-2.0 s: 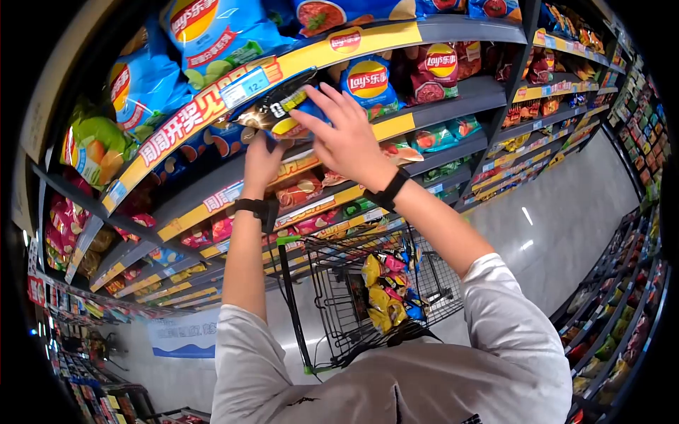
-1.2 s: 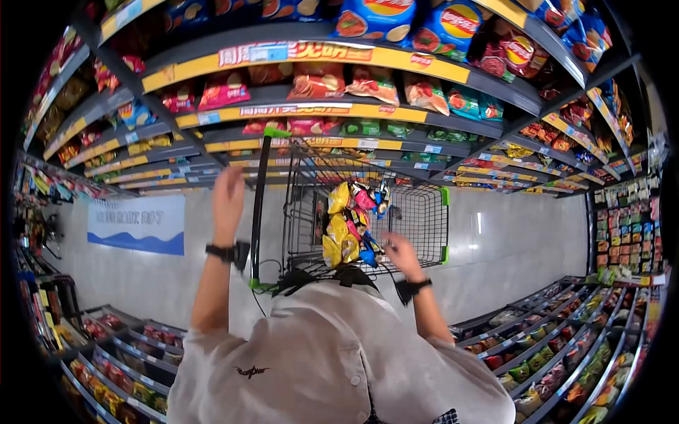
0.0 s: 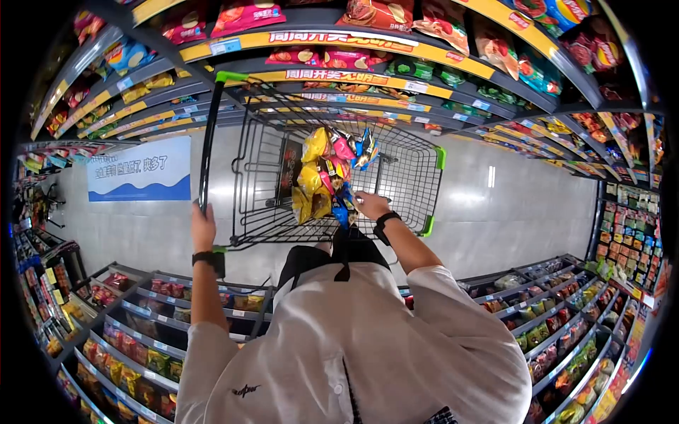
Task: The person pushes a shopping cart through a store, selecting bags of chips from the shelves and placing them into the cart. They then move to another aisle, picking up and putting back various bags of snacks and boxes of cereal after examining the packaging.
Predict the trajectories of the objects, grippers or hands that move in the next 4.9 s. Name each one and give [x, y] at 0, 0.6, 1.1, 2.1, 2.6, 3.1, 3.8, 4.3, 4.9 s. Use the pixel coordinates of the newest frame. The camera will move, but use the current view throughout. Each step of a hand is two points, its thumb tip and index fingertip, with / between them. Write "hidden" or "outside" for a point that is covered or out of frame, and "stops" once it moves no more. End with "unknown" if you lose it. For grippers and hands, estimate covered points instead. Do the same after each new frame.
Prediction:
shopping cart with green corners: [324, 175] [303, 175] [306, 166] stops
blue Lay's chip bag: [365, 151] [349, 148] [286, 185] [207, 169] [295, 8] outside outside outside outside
blue Lay's chip bag: [343, 210] [343, 210] [343, 210] [343, 210] [343, 210] [343, 210] [327, 196] [323, 198] [268, 175]
left hand: [208, 203]/[200, 196] [187, 204]/[182, 200] [251, 203]/[236, 156] [181, 168]/[205, 148] [232, 32]/[239, 8] outside [270, 163]/[271, 158] [292, 207]/[291, 199] [236, 177]/[245, 151]
right hand: [357, 201]/[354, 190] [340, 167]/[341, 168] [285, 194]/[288, 187] [216, 199]/[238, 150] [342, 47]/[346, 9] outside [334, 196]/[330, 192] [323, 187]/[318, 184] [257, 181]/[249, 154]

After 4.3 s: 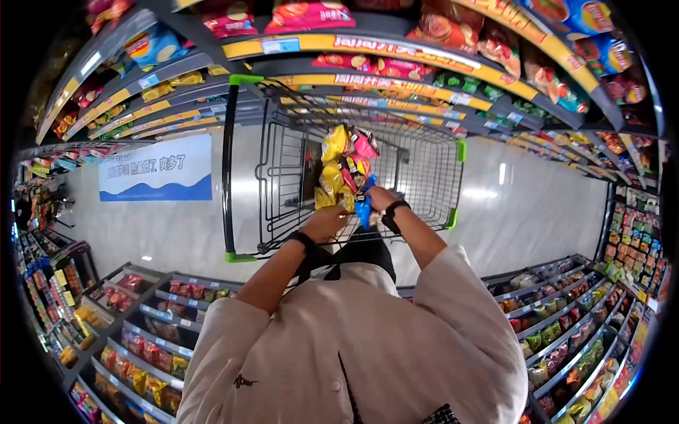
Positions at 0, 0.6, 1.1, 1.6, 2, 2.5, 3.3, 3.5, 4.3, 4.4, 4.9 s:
shopping cart with green corners: [350, 178] [350, 178] [350, 178] [350, 178] [350, 178] [350, 178] [342, 176] [331, 176] [260, 182] [254, 185] [206, 172]
blue Lay's chip bag: [365, 204] [355, 200] [343, 201] [268, 34] hidden outside outside stops
pink Lay's chip bag: [351, 178] [351, 178] [351, 178] [351, 178] [351, 178] [351, 178] [349, 176] [342, 178] [249, 242] [232, 250] [162, 229]
left hand: [347, 218]/[345, 209] [332, 205]/[334, 173] [315, 202]/[321, 176] [229, 112]/[195, 52] unknown
right hand: [370, 194]/[363, 192] [402, 228]/[385, 196] [347, 196]/[355, 160] [278, 112]/[317, 23] unknown

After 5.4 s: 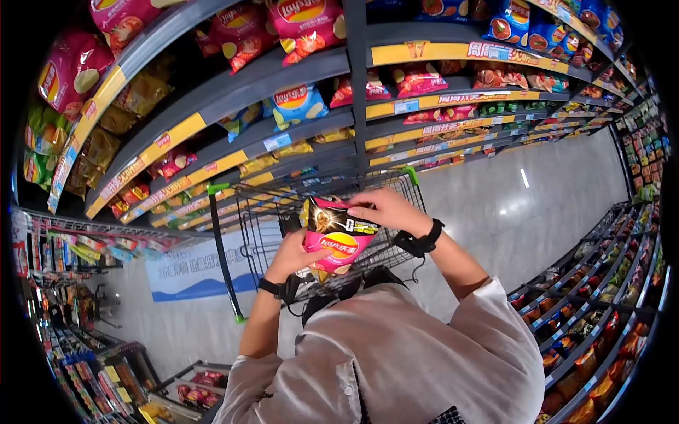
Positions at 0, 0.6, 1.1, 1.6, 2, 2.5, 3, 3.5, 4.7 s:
pink Lay's chip bag: [339, 235] [224, 133] [218, 47] [227, 49] [232, 57] stops
pink Lay's chip bag: [445, 182] [445, 182] [445, 182] [445, 182] [445, 182] [337, 212] [305, 230] [226, 242] [165, 84]
left hand: [329, 249]/[322, 233] [221, 149]/[217, 136] [213, 60]/[207, 58] [218, 55]/[211, 61] [196, 82]/[185, 75] [310, 241]/[315, 239] [306, 256]/[275, 226] [205, 250]/[219, 229] [163, 93]/[155, 95]
right hand: [353, 213]/[357, 207] [266, 165]/[273, 125] [267, 91]/[265, 52] [260, 90]/[260, 46] [323, 160]/[318, 155] [339, 213]/[347, 207] [294, 242]/[303, 241] [234, 239]/[224, 209] [197, 145]/[191, 124]

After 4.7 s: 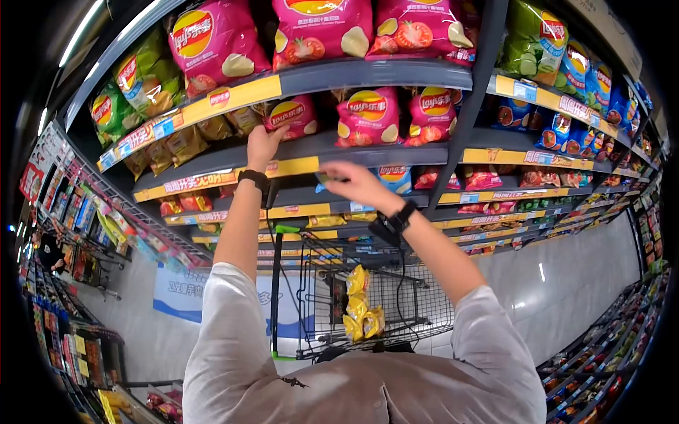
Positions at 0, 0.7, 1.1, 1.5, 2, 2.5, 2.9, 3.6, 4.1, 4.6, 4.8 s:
shopping cart with green corners: [366, 299] [366, 299] [373, 302] [361, 303] [334, 315] [310, 313] [305, 310] [296, 310] [308, 307] stops
pink Lay's chip bag: [291, 117] [312, 120] [313, 114] [315, 108] stops
yellow Lay's chip bag: [373, 321] [373, 321] [373, 321] [373, 321] [373, 321] [373, 321] [328, 340] [342, 333] [234, 318] [230, 324] [226, 316]
left hand: [287, 123]/[274, 122] [297, 121]/[292, 113] [281, 321]/[272, 309] [271, 349]/[275, 341] [233, 349]/[235, 344] [213, 329]/[217, 327] [214, 328]/[217, 330] [210, 332]/[208, 324] [191, 343]/[198, 321] [199, 330]/[202, 319] [195, 313]/[203, 310]
right hand: [328, 185]/[323, 164] [426, 320]/[421, 318] [446, 335]/[444, 336] [437, 328]/[437, 328] [425, 375]/[425, 370] [376, 329]/[377, 328] [306, 322]/[310, 321] [303, 326]/[313, 328] [175, 335]/[180, 306] [204, 335]/[210, 322] [210, 332]/[216, 317]

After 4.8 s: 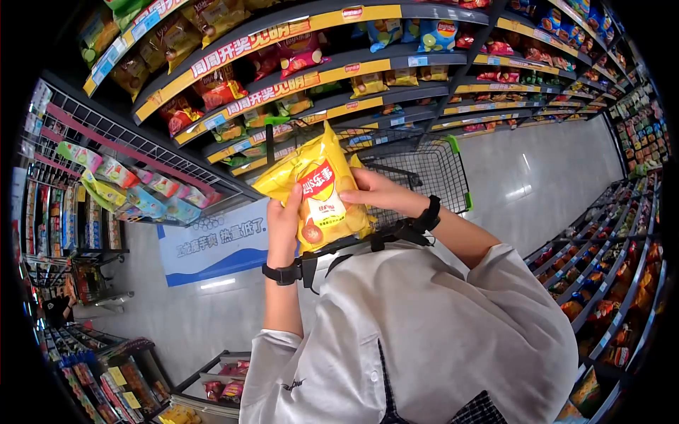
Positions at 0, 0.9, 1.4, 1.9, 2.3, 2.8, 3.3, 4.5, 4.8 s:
yellow Lay's chip bag: [318, 193] [308, 8] outside hidden hidden hidden outside stops
yellow Lay's chip bag: [357, 201] [357, 201] [357, 201] [357, 201] [359, 200] [371, 193] [340, 212] [215, 158] [226, 53]
left hand: [299, 184]/[304, 180] [311, 11]/[299, 2] outside/[282, 6] [342, 172]/[344, 171] [360, 211]/[362, 212] [355, 190]/[349, 184] [307, 202]/[310, 201] [204, 173]/[215, 174] [222, 88]/[218, 70]
right hand: [341, 192]/[331, 177] [353, 2]/outside outside [383, 181]/[378, 181] [356, 187]/[349, 186] [376, 169]/[376, 167] [334, 178]/[339, 176] [236, 194]/[247, 162] [264, 79]/[259, 47]

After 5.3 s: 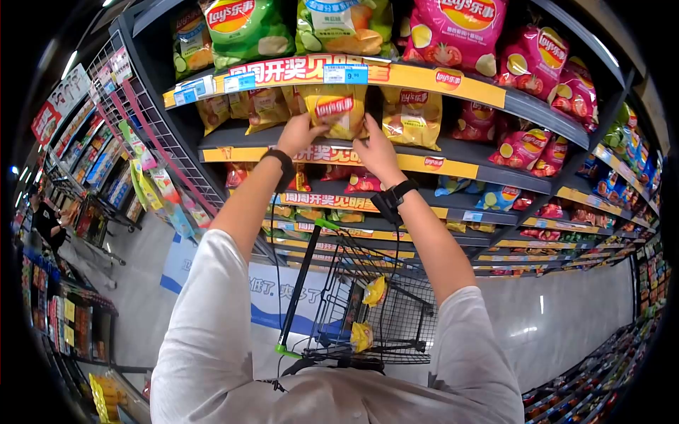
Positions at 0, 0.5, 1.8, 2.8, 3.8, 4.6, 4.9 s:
yellow Lay's chip bag: [362, 337] [362, 337] [369, 340] [251, 318] [251, 150] [267, 115] [267, 115]
left hand: [326, 124]/[320, 117] [315, 198]/[312, 187] [326, 328]/[331, 320] [224, 315]/[240, 309] [234, 174]/[232, 159] [225, 149]/[224, 140] [286, 301]/[289, 281]
right hand: [355, 138]/[366, 112] [396, 267]/[394, 266] [379, 323]/[379, 322] [237, 285]/[241, 271] [242, 176]/[254, 152] [291, 207]/[292, 193] [362, 334]/[363, 332]

